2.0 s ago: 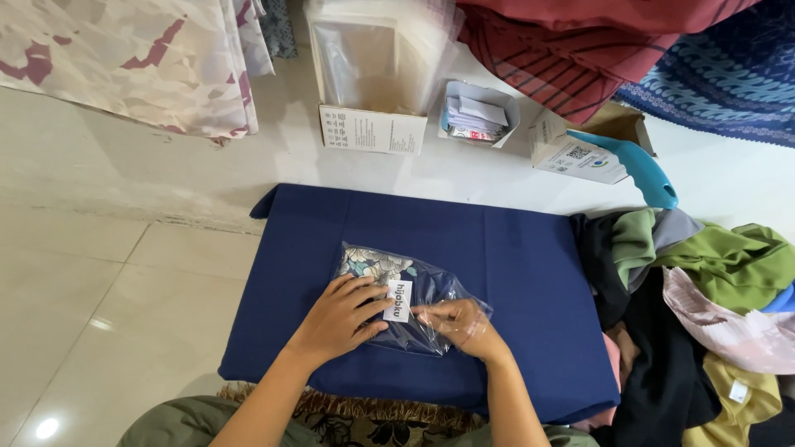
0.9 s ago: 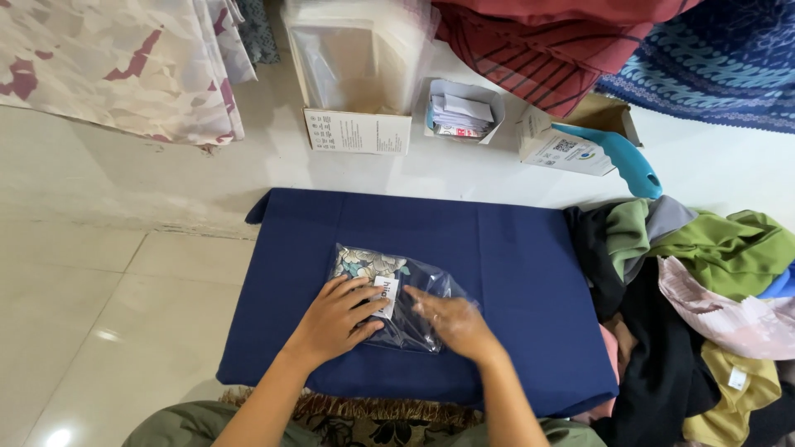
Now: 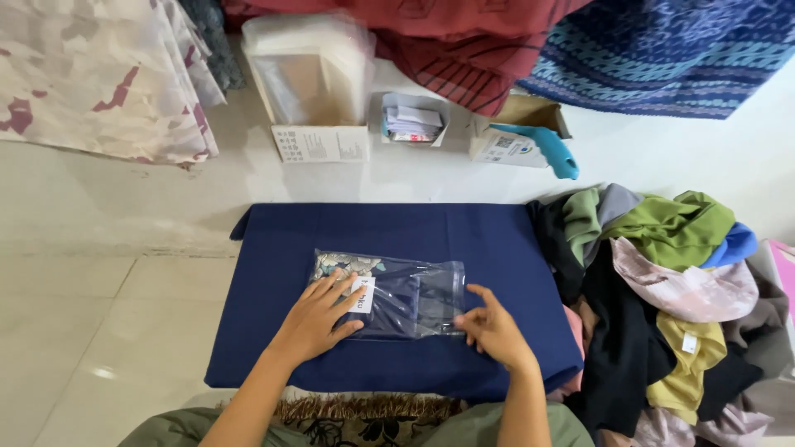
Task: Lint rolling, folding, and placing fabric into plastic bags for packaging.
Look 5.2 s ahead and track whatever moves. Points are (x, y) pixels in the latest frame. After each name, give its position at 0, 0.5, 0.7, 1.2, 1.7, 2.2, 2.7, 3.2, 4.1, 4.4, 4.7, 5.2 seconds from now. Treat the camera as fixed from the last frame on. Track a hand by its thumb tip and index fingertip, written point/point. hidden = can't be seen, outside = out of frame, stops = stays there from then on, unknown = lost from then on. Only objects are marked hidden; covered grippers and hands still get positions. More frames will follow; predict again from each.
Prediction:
clear plastic bag with navy floral scarf: (383, 297) (387, 297) (392, 295) (393, 293) (420, 209) (391, 301) (385, 293) (387, 285) (394, 283) (388, 279) stops
left hand: (361, 324)/(366, 286) (360, 321)/(366, 284) (380, 292)/(370, 284) (423, 254)/(411, 261) (391, 189)/(386, 189) (354, 348)/(356, 341) (342, 344)/(347, 343) (343, 328)/(341, 316) (398, 272)/(385, 244) (394, 275)/(384, 247) stops
right hand: (456, 317)/(465, 288) (458, 337)/(462, 287) (460, 333)/(467, 287) (459, 341)/(469, 356) (456, 226)/(463, 222) (435, 346)/(429, 337) (438, 347)/(431, 346) (433, 319)/(433, 326) (435, 315)/(436, 322) (394, 276)/(400, 254) (383, 272)/(395, 247) (383, 273)/(396, 248)

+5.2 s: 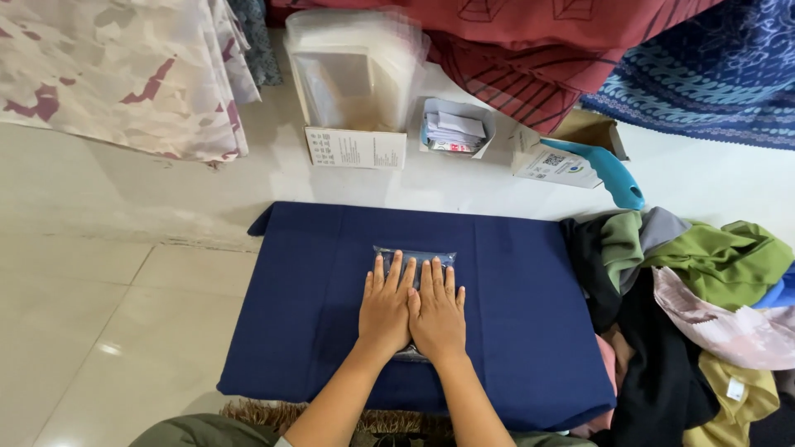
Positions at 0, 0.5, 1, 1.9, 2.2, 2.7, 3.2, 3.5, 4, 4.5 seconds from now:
left hand: (416, 296)/(416, 260) (415, 296)/(415, 261) (417, 296)/(415, 261) (413, 294)/(414, 262) (412, 294)/(414, 262) (413, 294)/(414, 263) (412, 295)/(413, 263) (412, 294)/(413, 263) (412, 293)/(409, 260) (396, 366)/(394, 333)

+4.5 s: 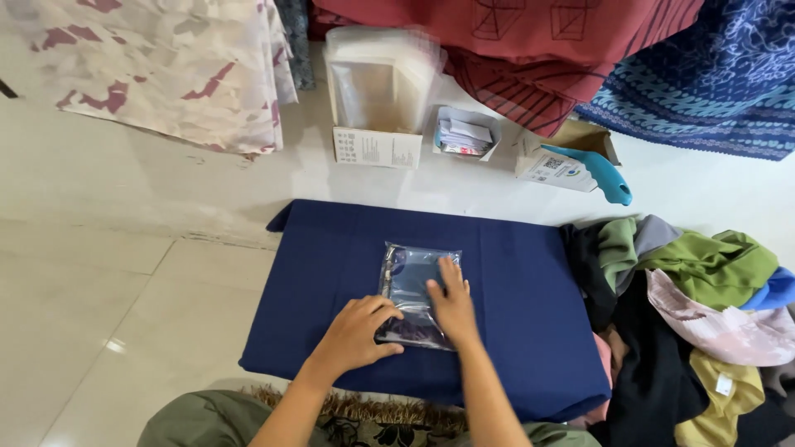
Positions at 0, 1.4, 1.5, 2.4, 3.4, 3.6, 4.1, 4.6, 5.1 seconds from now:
clear plastic bag with navy floral scarf: (417, 296) (421, 309) (420, 310) (420, 309) (420, 310) (421, 310) (420, 310) (416, 310) (410, 321)
left hand: (402, 350)/(401, 320) (426, 295)/(415, 267) (424, 297)/(414, 268) (422, 296)/(413, 269) (421, 295)/(413, 269) (422, 296)/(413, 269) (422, 294)/(413, 269) (418, 277)/(410, 256) (408, 281)/(401, 272)
right hand: (430, 282)/(439, 259) (429, 296)/(439, 270) (426, 296)/(437, 270) (424, 295)/(434, 271) (424, 294)/(434, 271) (424, 294)/(434, 271) (424, 294)/(433, 271) (426, 287)/(439, 263) (497, 287)/(488, 271)

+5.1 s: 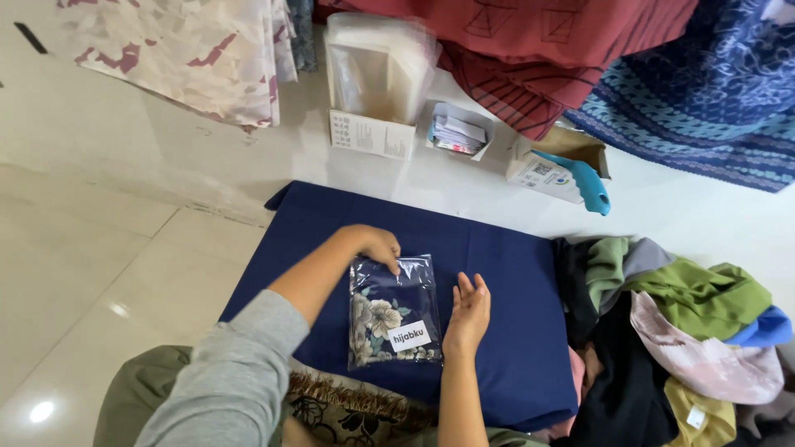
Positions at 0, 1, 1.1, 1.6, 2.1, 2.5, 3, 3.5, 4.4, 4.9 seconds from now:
clear plastic bag with navy floral scarf: (394, 312) (155, 272) (157, 269) (130, 247) (136, 236) stops
white hijabku label card: (409, 337) (158, 251) (162, 248) (136, 229) (141, 215) stops
pale pink patterned scarf: (704, 361) (704, 361) (704, 361) (704, 361) (704, 361) (704, 361) (704, 361) (682, 350) (567, 355) (487, 367)
left hand: (399, 274)/(394, 265) (138, 283)/(129, 294) (138, 281)/(126, 295) (107, 256)/(107, 270) (89, 245)/(88, 274) (215, 202)/(211, 195) (365, 302)/(369, 282) (356, 292)/(359, 276) (493, 349)/(510, 342) unknown

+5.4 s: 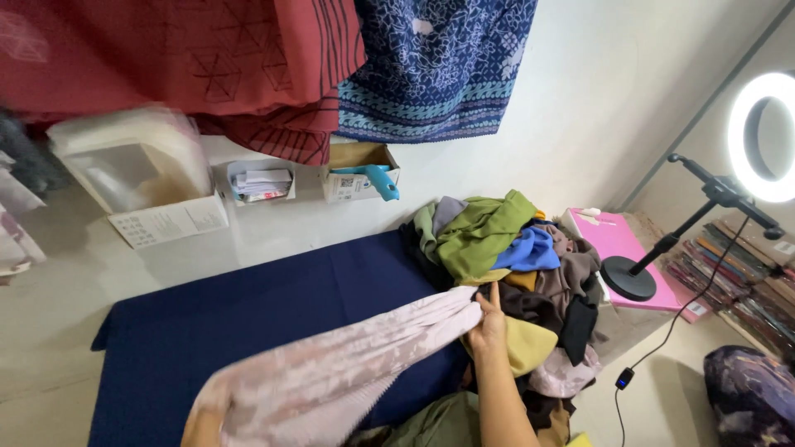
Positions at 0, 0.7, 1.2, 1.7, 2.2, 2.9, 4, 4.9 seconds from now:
pale pink patterned scarf: (342, 366) (391, 342) (412, 332) (321, 352) (283, 386) (274, 380) (264, 386) (262, 385)
dark brown scarf: (528, 307) (528, 307) (503, 304) (444, 301) (435, 315) (467, 328) (536, 336) (536, 336)
right hand: (480, 291)/(499, 278) (470, 323)/(492, 315) (485, 318)/(498, 297) (491, 322)/(507, 300) (414, 355)/(415, 324) (390, 356)/(413, 307) (394, 349)/(387, 323) (378, 328)/(379, 319)

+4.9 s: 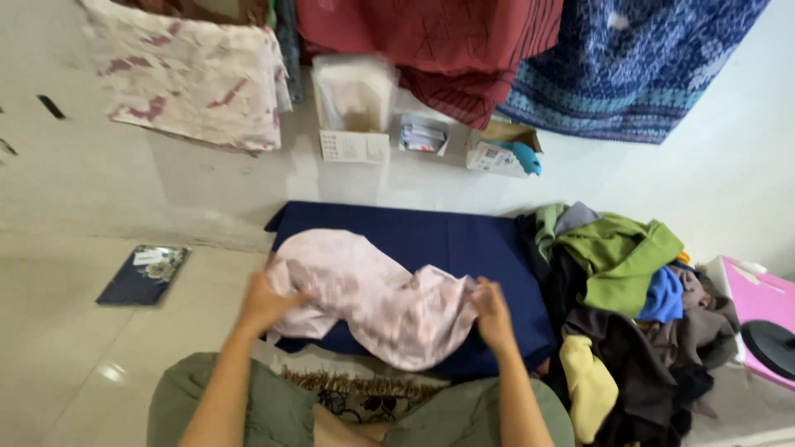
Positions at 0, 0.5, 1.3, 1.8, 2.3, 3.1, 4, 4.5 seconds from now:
pale pink patterned scarf: (373, 298) (440, 380) (396, 313) (369, 318) (384, 326) (403, 334) (385, 321) (386, 317)
left hand: (315, 294)/(279, 267) (327, 327)/(337, 322) (317, 267)/(315, 266) (220, 292)/(223, 296) (246, 316)/(263, 311) (355, 261)/(352, 263) (284, 256)/(274, 252) (269, 248)/(259, 235)
right hand: (475, 295)/(478, 288) (560, 288)/(559, 288) (500, 253)/(510, 238) (453, 252)/(465, 237) (525, 317)/(527, 316) (513, 320)/(515, 326) (513, 271)/(526, 268) (548, 282)/(563, 273)

